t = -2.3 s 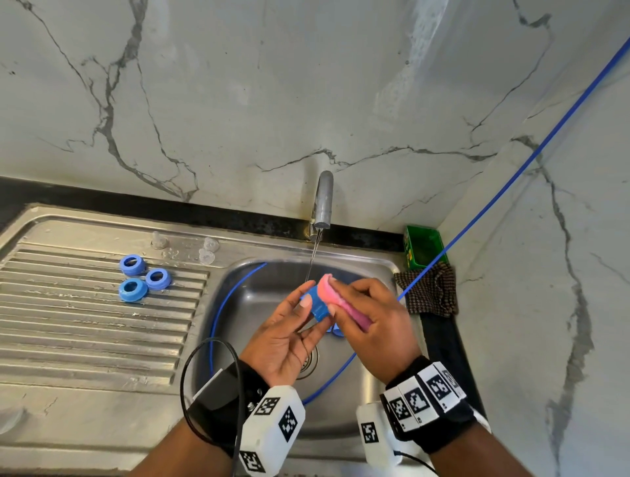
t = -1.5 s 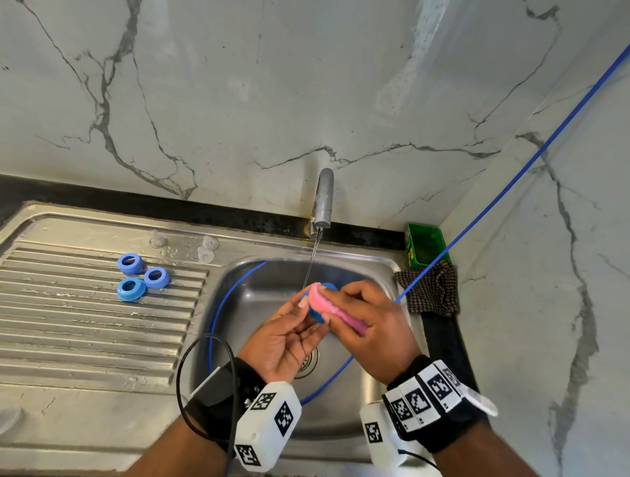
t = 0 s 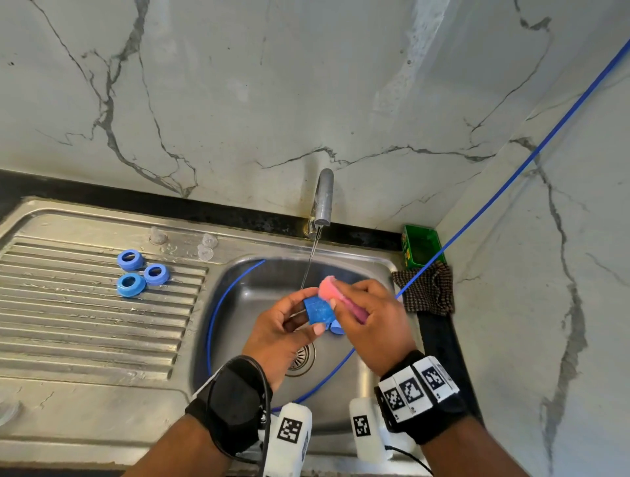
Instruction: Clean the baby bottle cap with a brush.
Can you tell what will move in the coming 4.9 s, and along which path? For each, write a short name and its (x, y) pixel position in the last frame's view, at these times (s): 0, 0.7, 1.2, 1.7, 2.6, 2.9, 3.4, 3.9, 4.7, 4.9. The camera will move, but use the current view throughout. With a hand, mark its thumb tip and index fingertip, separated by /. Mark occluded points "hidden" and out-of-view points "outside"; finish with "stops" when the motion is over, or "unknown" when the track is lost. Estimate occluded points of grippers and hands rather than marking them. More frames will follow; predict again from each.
translucent blue bottle cap: (318, 310) (318, 304) (320, 298) (319, 305) (315, 323) (325, 325) (313, 320) (320, 300) (327, 310) (327, 304)
pink sponge brush: (339, 296) (341, 290) (345, 283) (341, 294) (348, 312) (351, 324) (334, 330) (345, 312) (354, 323) (352, 313)
left hand: (324, 332)/(318, 295) (308, 302)/(319, 288) (308, 285)/(318, 282) (307, 293)/(325, 285) (304, 304)/(328, 306) (325, 308)/(338, 298) (313, 296)/(324, 306) (320, 310)/(326, 286) (321, 320)/(333, 292) (320, 304)/(328, 294)
right hand: (333, 302)/(330, 276) (340, 296)/(335, 272) (343, 288)/(336, 268) (345, 298)/(338, 271) (345, 318)/(339, 294) (336, 327)/(331, 324) (315, 346)/(319, 331) (320, 317)/(320, 306) (333, 310)/(327, 309) (323, 320)/(327, 310)

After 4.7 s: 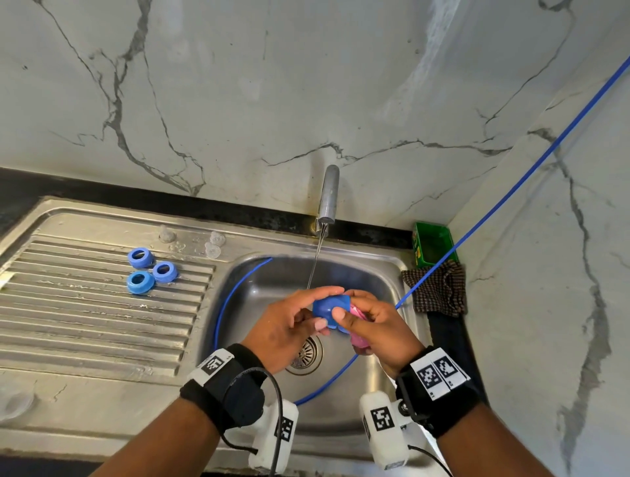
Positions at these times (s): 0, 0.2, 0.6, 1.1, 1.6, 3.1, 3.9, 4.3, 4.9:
translucent blue bottle cap: (331, 310) (331, 304) (330, 299) (321, 301) (320, 297) (316, 297) (294, 283) (307, 304) (305, 294)
pink sponge brush: (358, 325) (357, 313) (351, 318) (345, 308) (346, 314) (342, 303) (341, 294) (329, 298) (345, 283)
left hand: (325, 321)/(338, 292) (324, 304)/(332, 294) (326, 299)/(329, 289) (311, 283)/(321, 305) (324, 307)/(325, 289) (309, 272)/(321, 299) (290, 273)/(299, 281) (326, 317)/(322, 285) (313, 295)/(312, 287)
right hand: (337, 311)/(331, 309) (326, 320)/(331, 310) (328, 304)/(327, 307) (320, 314)/(321, 312) (328, 290)/(325, 300) (315, 302)/(314, 300) (337, 301)/(335, 285) (329, 301)/(323, 277) (341, 285)/(339, 266)

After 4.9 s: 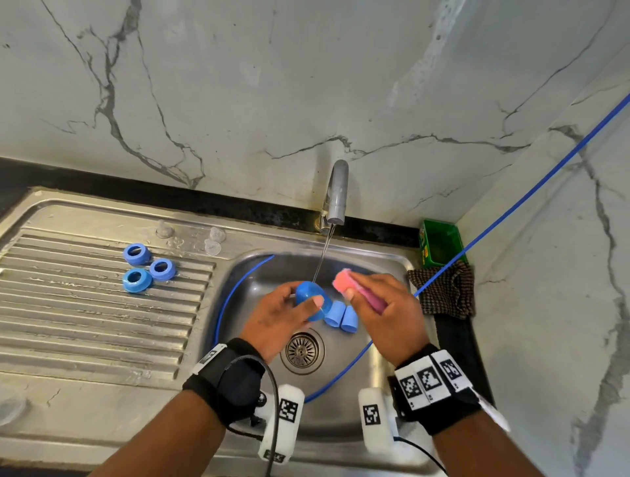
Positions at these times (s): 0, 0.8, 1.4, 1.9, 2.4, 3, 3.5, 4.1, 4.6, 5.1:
translucent blue bottle cap: (311, 299) (327, 253) (330, 239) (326, 257) (321, 254) (322, 251) (326, 246) (333, 244) (338, 245) (330, 247)
pink sponge brush: (354, 288) (368, 281) (369, 280) (376, 287) (383, 293) (389, 306) (386, 298) (392, 295) (393, 297) (385, 299)
left hand: (321, 300)/(318, 290) (318, 252)/(328, 258) (333, 262)/(324, 235) (333, 271)/(324, 245) (312, 244)/(326, 256) (323, 248)/(317, 250) (334, 263)/(322, 239) (341, 264)/(328, 240) (346, 258)/(329, 239) (337, 249)/(325, 238)
right hand: (350, 291)/(348, 270) (365, 282)/(364, 271) (366, 279)/(362, 272) (376, 286)/(371, 278) (382, 292)/(380, 283) (387, 303)/(384, 296) (387, 295)/(383, 287) (393, 292)/(392, 284) (393, 292)/(389, 283) (387, 296)/(382, 287)

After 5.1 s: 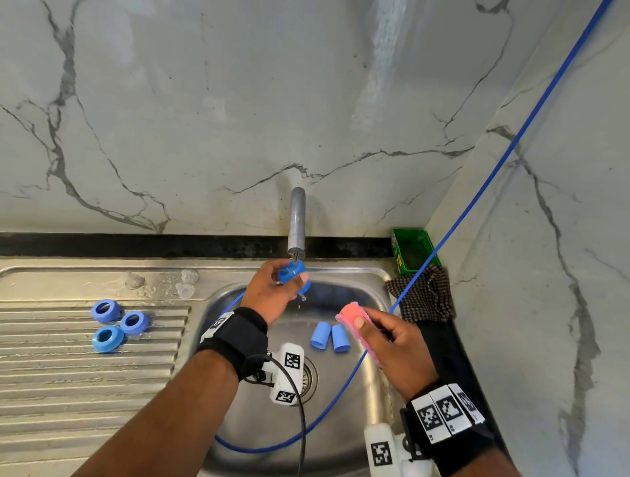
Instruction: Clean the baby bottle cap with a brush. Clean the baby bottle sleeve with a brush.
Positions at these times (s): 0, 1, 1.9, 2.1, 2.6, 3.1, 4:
translucent blue bottle cap: (293, 276) (283, 319) (97, 284) (60, 282) (46, 308) (38, 311) (38, 311)
pink sponge brush: (354, 320) (347, 326) (259, 340) (258, 334) (265, 332) (314, 338) (357, 323)
left hand: (305, 274)/(293, 265) (301, 313)/(291, 306) (113, 293)/(101, 275) (77, 291)/(58, 276) (58, 313)/(20, 290) (173, 297)/(169, 287) (325, 337)/(310, 337)
right hand: (356, 316)/(350, 308) (348, 325)/(342, 317) (253, 338)/(251, 332) (255, 333)/(254, 328) (265, 336)/(262, 330) (309, 333)/(307, 332) (356, 313)/(352, 320)

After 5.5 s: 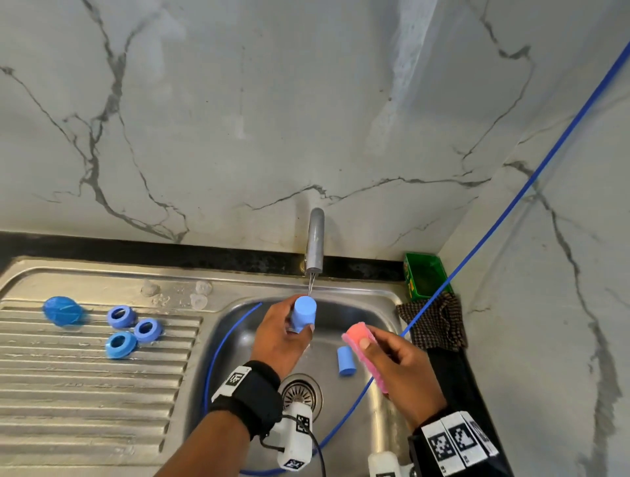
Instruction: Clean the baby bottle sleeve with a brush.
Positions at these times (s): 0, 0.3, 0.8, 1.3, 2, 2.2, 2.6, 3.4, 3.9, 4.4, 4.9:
pink sponge brush: (362, 345) (347, 338) (333, 340) (344, 332) (330, 342) (331, 340) (319, 349) (313, 365) (310, 365) (329, 343) (327, 348)
light blue bottle sleeve: (303, 314) (303, 342) (305, 361) (316, 354) (304, 359) (303, 358) (295, 361) (293, 384) (296, 382) (302, 368) (300, 371)
left hand: (311, 327)/(305, 299) (310, 359)/(311, 329) (319, 371)/(321, 341) (327, 368)/(329, 336) (315, 366)/(324, 336) (310, 339)/(317, 347) (288, 324)/(312, 366) (299, 339)/(321, 359) (288, 355)/(317, 359) (295, 349)/(321, 355) (288, 339)/(320, 344)
right hand: (362, 339)/(358, 328) (344, 344)/(344, 320) (331, 351)/(324, 319) (343, 340)/(338, 312) (329, 351)/(321, 325) (328, 347)/(319, 321) (318, 358)/(310, 329) (312, 379)/(301, 344) (310, 377)/(300, 343) (327, 348)/(321, 318) (326, 355)/(320, 325)

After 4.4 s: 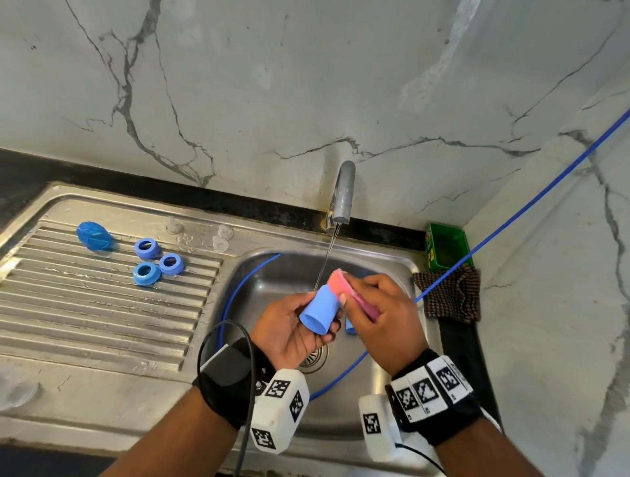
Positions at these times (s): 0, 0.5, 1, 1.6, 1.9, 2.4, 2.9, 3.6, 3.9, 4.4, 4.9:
pink sponge brush: (348, 291) (346, 296) (327, 317) (348, 299) (350, 295) (352, 294) (351, 299) (339, 310) (364, 286) (356, 286) (342, 305)
light blue bottle sleeve: (320, 310) (318, 313) (321, 315) (317, 314) (321, 310) (321, 308) (321, 308) (329, 314) (342, 311) (335, 308) (325, 302)
left hand: (313, 294)/(338, 303) (308, 284)/(338, 293) (301, 276)/(342, 288) (316, 291)/(338, 299) (313, 297)/(336, 302) (313, 295)/(338, 298) (315, 296)/(339, 305) (326, 305)/(342, 307) (346, 324)/(346, 296) (341, 326)/(343, 296) (341, 317)/(332, 290)
right hand: (347, 295)/(343, 267) (345, 302)/(341, 274) (328, 328)/(317, 298) (345, 305)/(341, 277) (347, 301)/(343, 274) (349, 300)/(346, 273) (349, 306)/(345, 277) (340, 317)/(333, 289) (361, 291)/(359, 269) (354, 293)/(349, 265) (346, 311)/(339, 285)

